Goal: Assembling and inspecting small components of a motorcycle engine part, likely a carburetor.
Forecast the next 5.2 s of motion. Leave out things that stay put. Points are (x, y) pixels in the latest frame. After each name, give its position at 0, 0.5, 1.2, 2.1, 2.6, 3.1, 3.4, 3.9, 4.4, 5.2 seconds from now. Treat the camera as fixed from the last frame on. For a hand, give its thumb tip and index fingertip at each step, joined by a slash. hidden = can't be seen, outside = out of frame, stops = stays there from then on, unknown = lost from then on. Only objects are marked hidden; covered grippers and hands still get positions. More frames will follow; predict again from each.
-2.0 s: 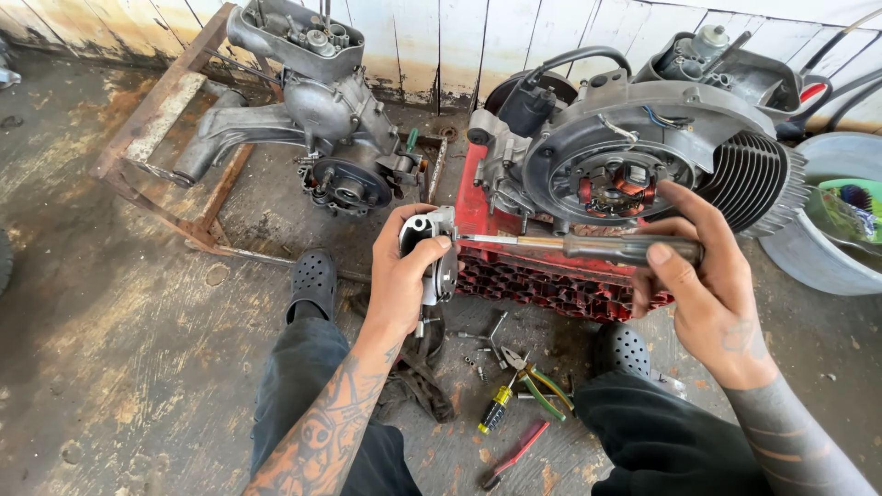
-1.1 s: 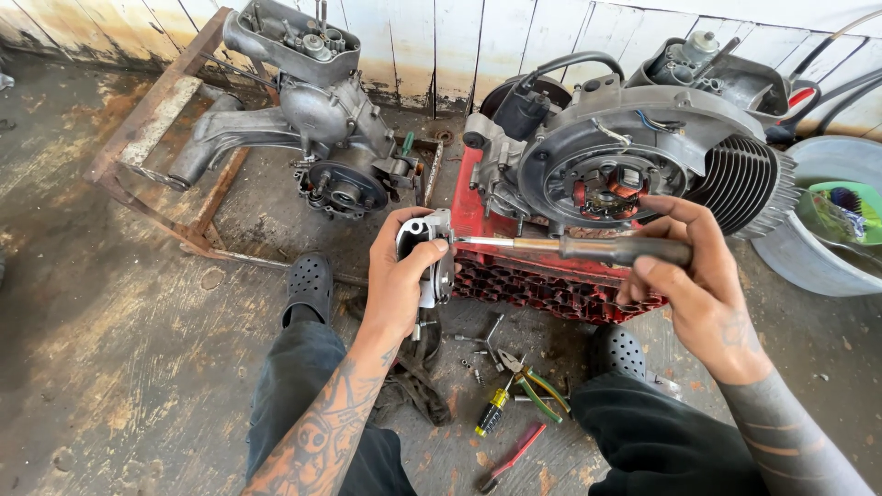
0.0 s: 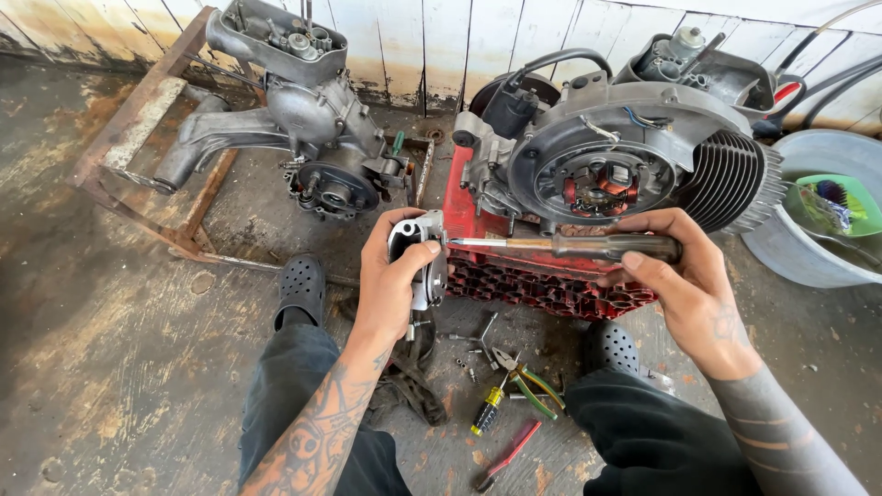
right hand: (634, 262)/(624, 231) (640, 257)/(629, 225) (639, 247)/(622, 235) (639, 261)/(634, 215) (654, 293)/(639, 215) (656, 292)/(636, 223) (654, 277)/(635, 228) (643, 271)/(631, 240) (647, 269)/(630, 237) (658, 258)/(646, 236)

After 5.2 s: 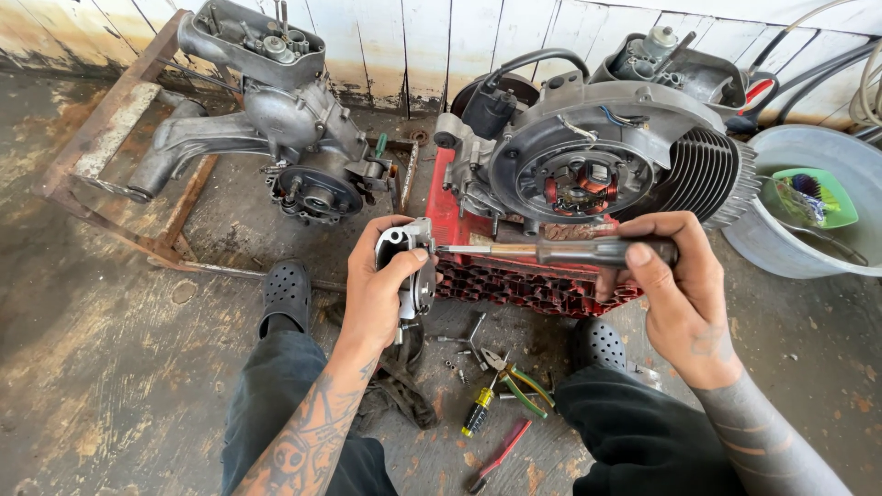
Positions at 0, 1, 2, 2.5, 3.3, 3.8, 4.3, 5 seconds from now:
right hand: (639, 255)/(626, 233) (634, 267)/(631, 220) (624, 253)/(616, 236) (626, 259)/(624, 224) (618, 260)/(611, 225) (619, 265)/(620, 213) (630, 266)/(626, 210) (631, 259)/(620, 220)

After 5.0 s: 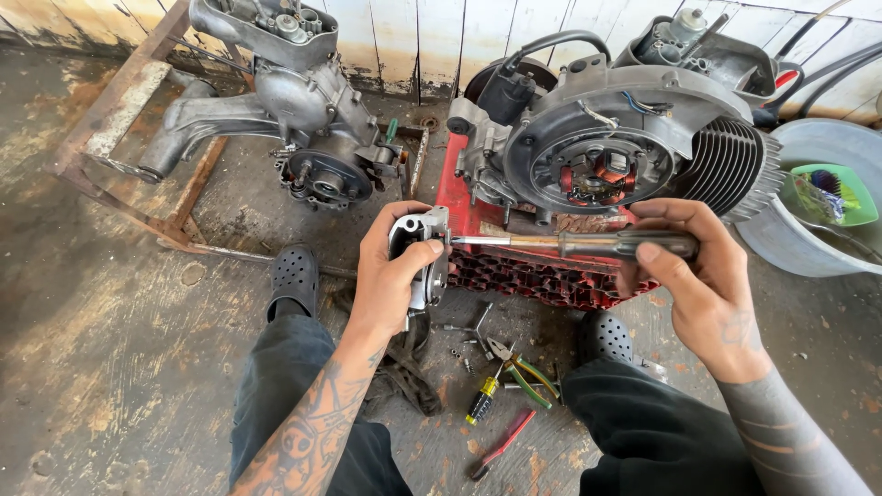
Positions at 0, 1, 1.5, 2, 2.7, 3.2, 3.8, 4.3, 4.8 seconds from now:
silver metal housing with round plate: (426, 256) (425, 256) (429, 259) (425, 259) (425, 257) (423, 259) (429, 263) (441, 275) (416, 284)
long screwdriver with dark handle: (573, 244) (575, 246) (577, 248) (574, 250) (573, 247) (572, 253) (575, 253) (569, 268) (539, 298)
left hand: (433, 253)/(430, 212) (434, 252)/(431, 211) (437, 254)/(434, 213) (432, 255)/(430, 213) (433, 254)/(430, 213) (432, 253)/(428, 213) (437, 257)/(434, 219) (442, 260)/(444, 244) (399, 256)/(425, 257)
right hand: (650, 252)/(640, 212) (649, 251)/(639, 217) (653, 257)/(639, 219) (653, 246)/(638, 211) (649, 261)/(641, 206) (644, 263)/(636, 206) (647, 264)/(639, 211) (630, 266)/(613, 250) (598, 302)/(577, 291)

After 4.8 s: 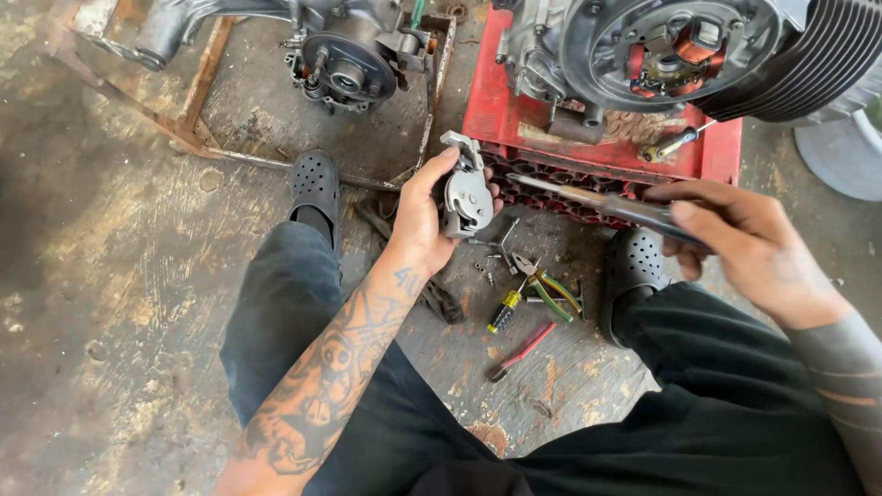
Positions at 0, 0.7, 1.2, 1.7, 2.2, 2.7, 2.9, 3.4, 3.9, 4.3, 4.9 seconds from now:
silver metal housing with round plate: (466, 190) (346, 216) (329, 232) (335, 248) (347, 241) (454, 209) (493, 178) (494, 147) (508, 158) (511, 176) (503, 183)
long screwdriver with dark handle: (613, 207) (511, 301) (467, 315) stops
small coil spring: hidden hidden hidden hidden (492, 272) (512, 178) (620, 117) (628, 50) (551, 95) (557, 136) (533, 154)
left hand: (449, 156)/(476, 159) (325, 185)/(350, 190) (319, 208)/(332, 206) (319, 238)/(338, 217) (333, 231)/(351, 213) (438, 195)/(456, 165) (483, 168)/(491, 135) (485, 129)/(497, 95) (492, 153)/(513, 108) (499, 171)/(525, 107) (499, 185)/(515, 117)
right hand: (683, 213)/(656, 200) (532, 298)/(528, 284) (486, 314)/(487, 299) (492, 285)/(497, 273) (488, 280)/(491, 271) (524, 187)/(529, 173) (627, 121)/(641, 99) (635, 58)/(644, 23) (567, 107)/(565, 75) (577, 149)/(577, 116) (560, 163)/(558, 135)

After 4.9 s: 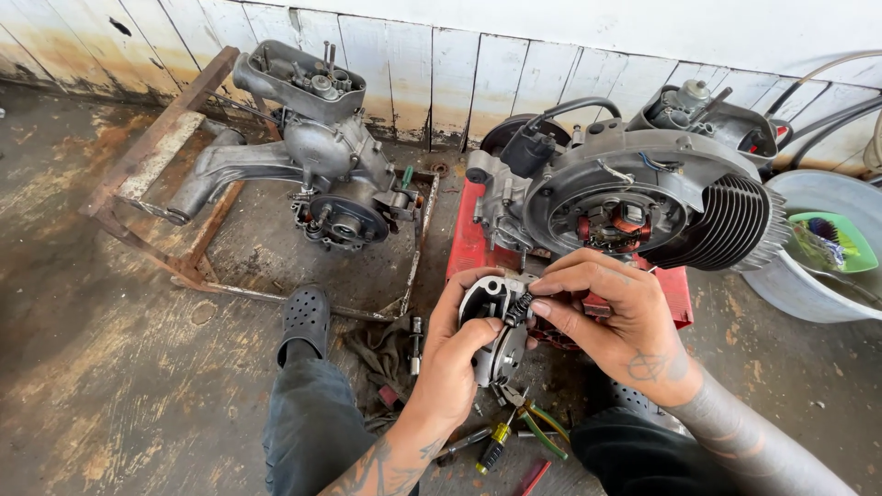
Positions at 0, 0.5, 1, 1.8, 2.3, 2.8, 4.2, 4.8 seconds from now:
small coil spring: (520, 307) (510, 305) (494, 301) (496, 302) (513, 313) hidden (514, 328) (508, 306)
left hand: (493, 330)/(502, 275) (484, 312)/(498, 279) (477, 301)/(491, 286) (482, 303)/(494, 283) (504, 327)/(488, 277) (516, 342)/(495, 286) (498, 325)/(509, 283) (486, 311)/(496, 279)
right hand: (542, 314)/(538, 294) (530, 300)/(519, 289) (501, 301)/(493, 291) (502, 298)/(494, 289) (538, 301)/(501, 270) (533, 323)/(504, 274) (530, 313)/(506, 264) (527, 293)/(525, 283)

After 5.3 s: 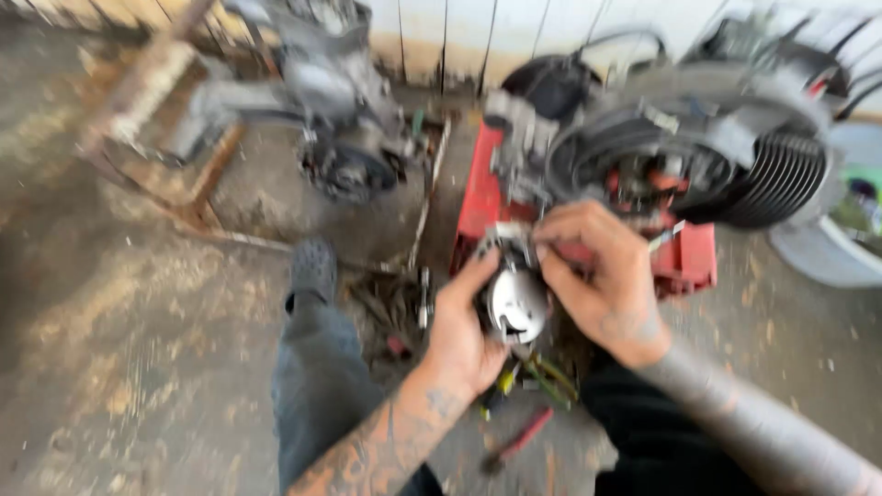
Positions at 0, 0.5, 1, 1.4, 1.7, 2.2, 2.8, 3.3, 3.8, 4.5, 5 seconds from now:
silver metal housing with round plate: (511, 287) (406, 328) (354, 303) (326, 337) (320, 347) (414, 323) (549, 316) (543, 316) (538, 315) (535, 319) (541, 313)
small coil spring: hidden hidden hidden hidden hidden (491, 265) (611, 286) (577, 298) (571, 297) (566, 290) (578, 301)
left hand: (490, 254)/(507, 243) (385, 298)/(412, 280) (331, 277)/(356, 261) (309, 314)/(329, 306) (305, 325)/(323, 309) (411, 294)/(418, 294) (548, 293)/(561, 261) (539, 311)/(554, 261) (537, 311)/(545, 263) (550, 305)/(549, 271) (570, 322)/(555, 271)
right hand: (537, 246)/(538, 233) (626, 326)/(622, 311) (546, 350)/(542, 332) (460, 304)/(452, 283) (466, 301)/(462, 289) (499, 276)/(500, 258) (628, 305)/(630, 278) (609, 307)/(605, 281) (595, 309)/(592, 285) (594, 302)/(579, 284) (609, 297)/(604, 279)

